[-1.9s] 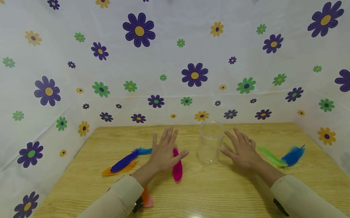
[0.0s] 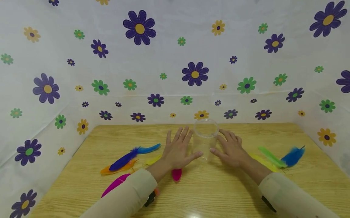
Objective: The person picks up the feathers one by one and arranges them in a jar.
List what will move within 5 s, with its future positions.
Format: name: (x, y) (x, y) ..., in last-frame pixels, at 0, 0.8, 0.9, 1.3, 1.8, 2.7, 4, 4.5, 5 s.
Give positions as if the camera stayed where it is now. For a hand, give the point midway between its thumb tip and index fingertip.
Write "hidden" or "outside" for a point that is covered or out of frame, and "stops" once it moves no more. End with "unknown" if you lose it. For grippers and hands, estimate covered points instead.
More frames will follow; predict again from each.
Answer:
left hand: (190, 139) (192, 146) stops
right hand: (204, 139) (201, 142) (201, 142) (200, 143) (202, 143) (209, 142) (228, 141) (237, 141) (246, 141)

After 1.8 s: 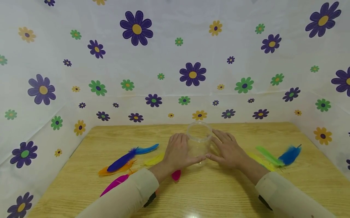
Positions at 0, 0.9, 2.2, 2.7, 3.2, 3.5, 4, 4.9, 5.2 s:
right hand: (200, 143) (207, 142) (226, 141) (235, 141) (243, 141) (253, 140) (264, 141) (277, 148) (270, 151)

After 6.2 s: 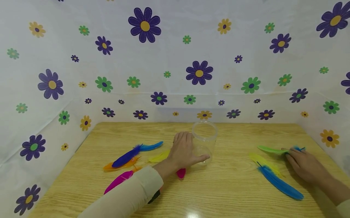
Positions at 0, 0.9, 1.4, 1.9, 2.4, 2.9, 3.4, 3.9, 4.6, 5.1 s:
short fluffy blue feather: (295, 150) (286, 147) (288, 143) (286, 141) (280, 135) (270, 133) (262, 131) (256, 130) (247, 120) (230, 107)
light green feather: (272, 150) (269, 145) (268, 147) (264, 153) (264, 153) (264, 153) (264, 153) (264, 153) (264, 153) hidden
right hand: (273, 153) (276, 143) (275, 135) (276, 128) (270, 123) (263, 121) (257, 120) (250, 117) (243, 106) (228, 94)

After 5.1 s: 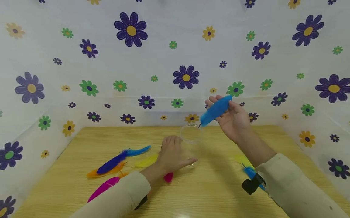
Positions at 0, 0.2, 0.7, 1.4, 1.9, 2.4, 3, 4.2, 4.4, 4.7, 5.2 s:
short fluffy blue feather: (215, 111) (208, 116) (190, 150) stops
right hand: (214, 98) (206, 103) (200, 109) (209, 109) (212, 113) (210, 116) (208, 124) (212, 141) (215, 143) (220, 145) (229, 159)

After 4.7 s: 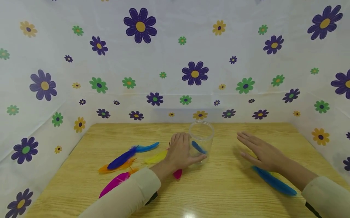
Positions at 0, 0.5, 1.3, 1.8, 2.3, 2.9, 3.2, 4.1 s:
long blue feather: (274, 180) (274, 180) (274, 181) (268, 177) (261, 179) (254, 171) (250, 168) (242, 154)
right hand: (229, 143) (238, 156) (248, 169) (245, 165) (247, 167) (238, 158) (236, 154) (228, 138)

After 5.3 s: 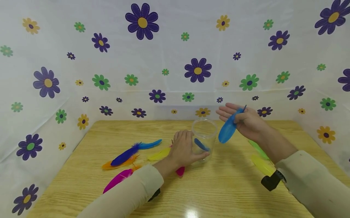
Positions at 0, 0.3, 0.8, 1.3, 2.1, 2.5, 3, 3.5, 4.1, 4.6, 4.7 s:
long blue feather: (230, 127) (225, 123) (229, 123) (222, 121) (207, 110) (202, 141) stops
right hand: (221, 111) (221, 105) (209, 110) (205, 114) (202, 118) (204, 117) (215, 112) (212, 126) (216, 130) (219, 129) (220, 128)

